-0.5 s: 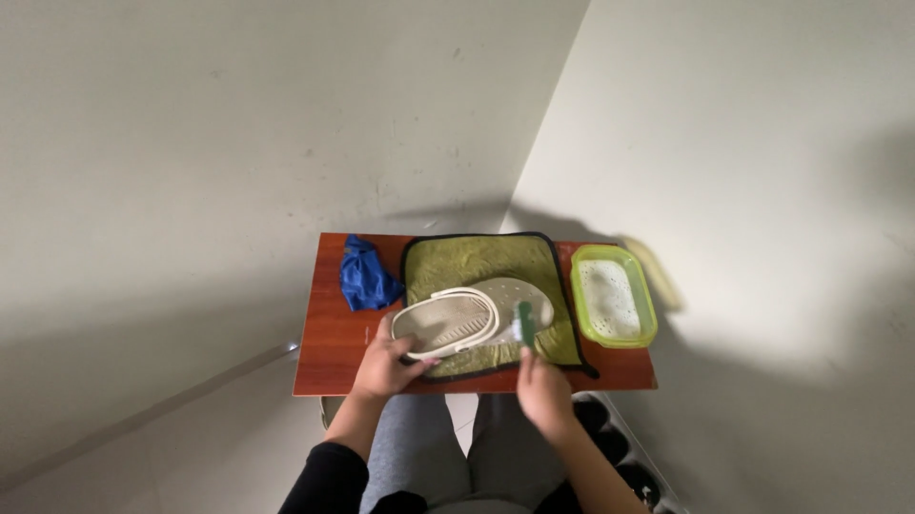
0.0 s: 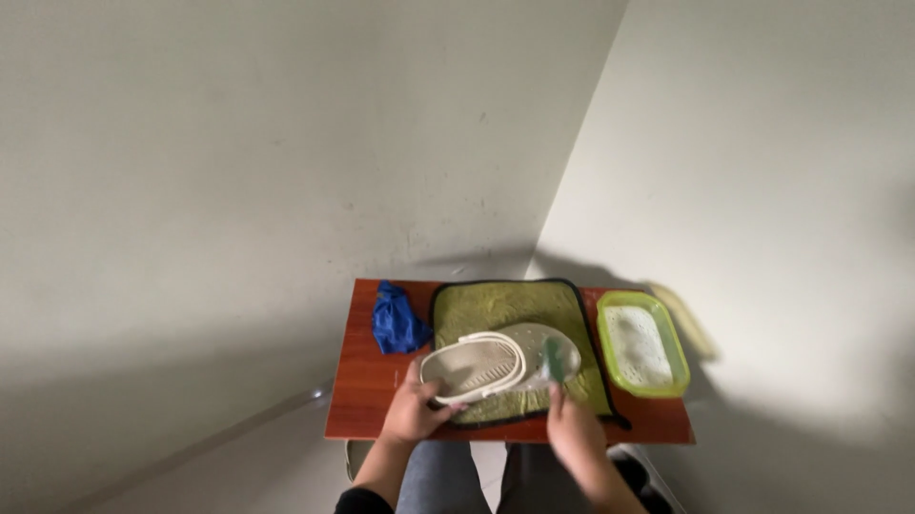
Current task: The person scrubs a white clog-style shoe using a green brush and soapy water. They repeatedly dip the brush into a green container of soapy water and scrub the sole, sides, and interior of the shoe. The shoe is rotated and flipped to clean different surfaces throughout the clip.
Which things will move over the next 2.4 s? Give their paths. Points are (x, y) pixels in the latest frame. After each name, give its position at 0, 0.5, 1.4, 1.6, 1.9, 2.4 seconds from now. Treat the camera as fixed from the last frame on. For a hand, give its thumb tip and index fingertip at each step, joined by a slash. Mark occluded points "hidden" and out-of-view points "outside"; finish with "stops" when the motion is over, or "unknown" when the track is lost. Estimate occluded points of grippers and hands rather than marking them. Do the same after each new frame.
green scrub brush: (552, 364) (569, 349) (576, 348) (557, 358) (554, 358) (579, 351)
right hand: (552, 386)/(548, 425) (568, 368)/(565, 407) (574, 370)/(571, 397) (553, 384)/(556, 407) (551, 384)/(551, 410) (580, 369)/(579, 417)

